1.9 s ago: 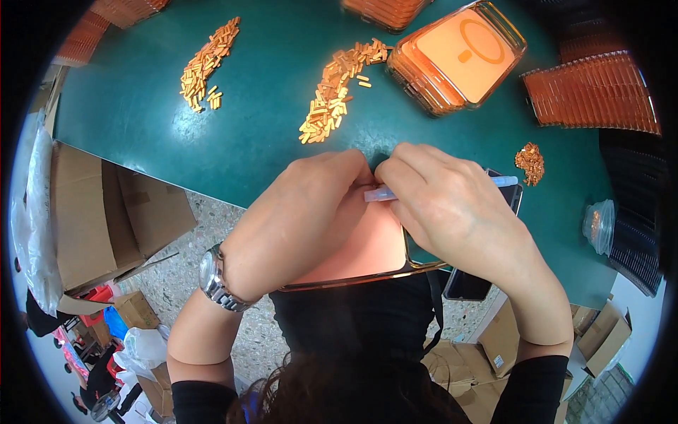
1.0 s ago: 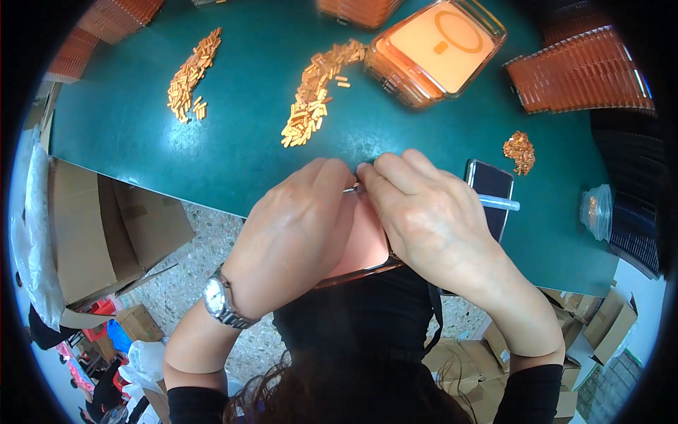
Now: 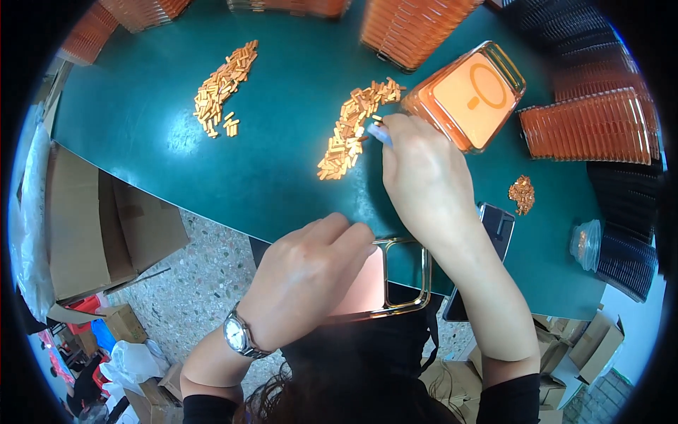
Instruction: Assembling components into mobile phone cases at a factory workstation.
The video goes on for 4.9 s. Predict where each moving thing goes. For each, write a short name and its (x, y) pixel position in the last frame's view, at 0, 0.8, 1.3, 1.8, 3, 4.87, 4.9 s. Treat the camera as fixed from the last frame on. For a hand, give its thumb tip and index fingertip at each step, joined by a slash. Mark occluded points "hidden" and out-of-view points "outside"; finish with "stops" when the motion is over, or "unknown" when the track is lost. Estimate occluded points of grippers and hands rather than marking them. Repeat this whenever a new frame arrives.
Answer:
orange phone case with clear rim: (358, 284) (356, 277) (361, 277) (362, 271) (406, 271) (402, 276) (403, 276)
light blue pen-like tool: (383, 137) (441, 232) (452, 226) (486, 239) (525, 244) (499, 240) (497, 240)
small orange button insert: (377, 119) (372, 227) hidden hidden hidden hidden hidden
left hand: (362, 252)/(359, 246) (352, 234)/(347, 231) (365, 234)/(351, 230) (365, 234)/(349, 231) (417, 233)/(421, 229) (430, 233)/(421, 228) (429, 233)/(421, 228)
right hand: (386, 143)/(388, 127) (395, 241)/(401, 239) (408, 238)/(407, 223) (398, 245)/(402, 241) (515, 239)/(516, 232) (454, 240)/(456, 214) (450, 240)/(452, 215)

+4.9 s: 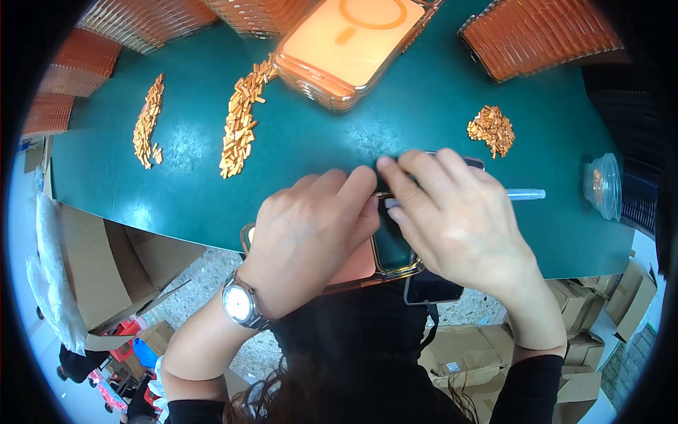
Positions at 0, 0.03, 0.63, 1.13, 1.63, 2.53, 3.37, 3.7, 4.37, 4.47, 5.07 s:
orange phone case with clear rim: (350, 258) (350, 258) (349, 269) (362, 291) (365, 265) (348, 4) (352, 20) stops
orange phone case with clear rim: hidden hidden hidden hidden hidden hidden hidden hidden hidden (117, 2) (319, 258)
light blue pen-like tool: (466, 198) (465, 199) (470, 210) (542, 244) (575, 225) (607, 372) hidden hidden (589, 373) (591, 369) (518, 181)
left hand: (370, 204)/(353, 200) (370, 204)/(352, 201) (357, 216)/(340, 221) (353, 245)/(347, 237) (351, 310)/(350, 211) (381, 41)/outside unknown
right hand: (405, 207)/(396, 175) (401, 208)/(393, 177) (398, 226)/(395, 209) (421, 255)/(400, 196) (449, 230)/(468, 189) (626, 307)/(620, 309) (620, 306)/(613, 310) (616, 321)/(610, 324) (604, 290)/(597, 291) (608, 286)/(601, 288) (490, 161)/(494, 154)

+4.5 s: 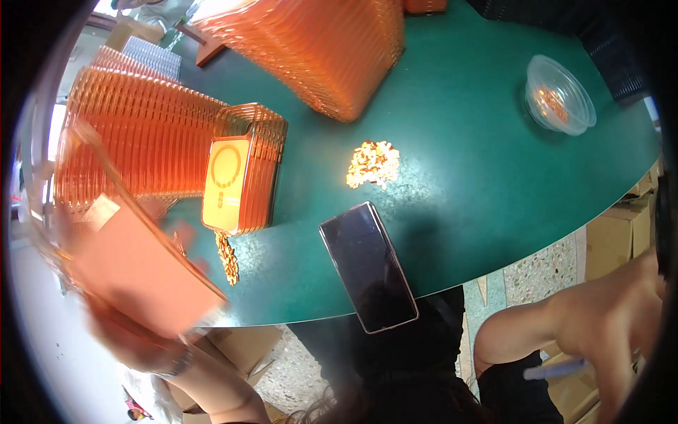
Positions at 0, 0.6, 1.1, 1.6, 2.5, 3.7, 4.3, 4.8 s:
orange phone case with clear rim: (132, 260) (304, 315) (312, 305) (320, 302) (327, 303) (322, 308) (296, 318) (301, 321)
light blue pen-like tool: (556, 369) (416, 189) (389, 183) (394, 172) (324, 257) (344, 260) (264, 254) (270, 253)
small orange button insert: hidden hidden hidden hidden (226, 237) (226, 237) (226, 237) (235, 256)
left hand: (85, 282)/(98, 223) (280, 292)/(275, 280) (294, 283)/(292, 276) (297, 276)/(298, 271) (295, 271)/(297, 269) (303, 282)/(287, 286) (265, 310)/(261, 303) (269, 318)/(267, 306)
right hand: (558, 243)/(537, 255) (387, 188)/(383, 182) (386, 186)/(379, 177) (387, 183)/(384, 171) (313, 268)/(306, 267) (324, 277)/(306, 260) (271, 251)/(247, 231) (266, 250)/(259, 245)

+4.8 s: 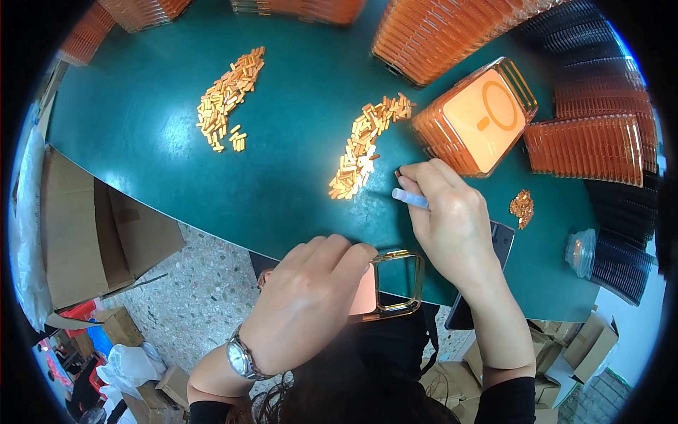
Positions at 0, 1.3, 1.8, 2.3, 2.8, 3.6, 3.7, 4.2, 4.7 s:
light blue pen-like tool: (418, 200) (419, 249) (440, 245) (440, 249) (444, 248) (443, 239) (438, 242) (284, 127) (342, 151)
left hand: (349, 272)/(364, 257) (359, 246)/(341, 247) (362, 248)/(345, 247) (361, 248)/(352, 247) (346, 256)/(358, 244) (360, 247)/(346, 248) (353, 252)/(350, 244) (363, 279)/(378, 254) (350, 264)/(347, 255)
right hand: (410, 191)/(408, 180) (385, 249)/(383, 232) (393, 253)/(385, 224) (390, 253)/(388, 225) (394, 247)/(387, 215) (392, 251)/(386, 228) (390, 253)/(387, 228) (264, 131)/(267, 125) (322, 167)/(325, 155)

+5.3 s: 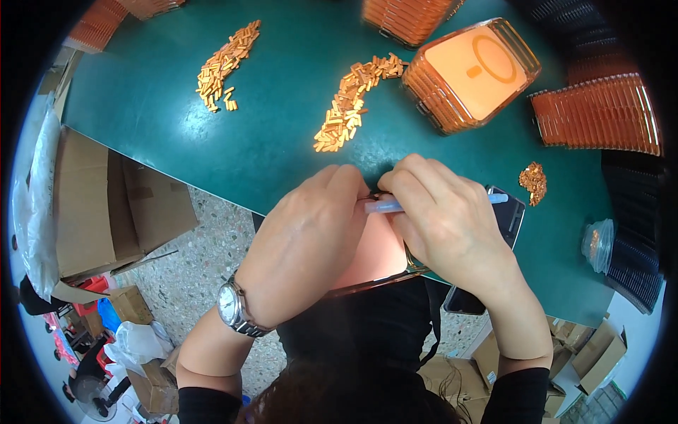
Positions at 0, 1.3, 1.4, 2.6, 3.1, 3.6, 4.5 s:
orange phone case with clear rim: (366, 249) (472, 215) (474, 200) (481, 66) stops
orange phone case with clear rim: hidden (628, 90) (628, 90) (628, 90) hidden (353, 226) (368, 244)
light blue pen-like tool: (434, 202) (568, 231) (581, 220) (562, 216) (566, 217) (558, 232) (265, 81)
left hand: (351, 207)/(348, 202) (455, 275)/(448, 198) (479, 266)/(466, 186) unknown
right hand: (395, 208)/(398, 197) (519, 211)/(544, 193) (540, 202)/(569, 185) (552, 189)/(554, 184) (558, 190)/(560, 185) (534, 205)/(539, 175) (251, 88)/(250, 84)

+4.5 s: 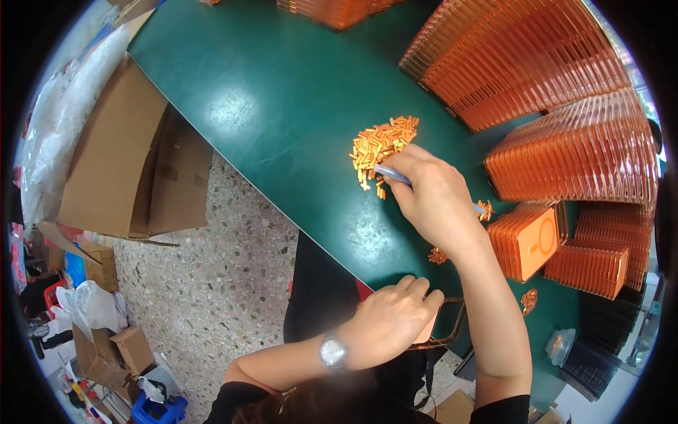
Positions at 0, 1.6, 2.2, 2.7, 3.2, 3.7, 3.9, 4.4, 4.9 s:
orange phone case with clear rim: (426, 323) (418, 326) (412, 330) (394, 323) (418, 328) (430, 331) stops
light blue pen-like tool: (405, 178) (487, 315) (480, 314) (459, 253) (499, 305) (488, 315) (485, 314) (502, 319) (505, 340)
left hand: (419, 313)/(433, 297) (432, 303)/(429, 297) (426, 302)/(425, 296) (405, 300)/(409, 294) (432, 305)/(435, 299) (449, 301)/(455, 297) (452, 304)/(452, 299) stops
right hand: (392, 177)/(389, 170) (456, 312)/(463, 296) (453, 305)/(460, 289) (455, 248)/(458, 241) (475, 308)/(483, 306) (474, 313)/(480, 310) (471, 313)/(476, 306) (479, 315)/(487, 298) (464, 321)/(467, 313)

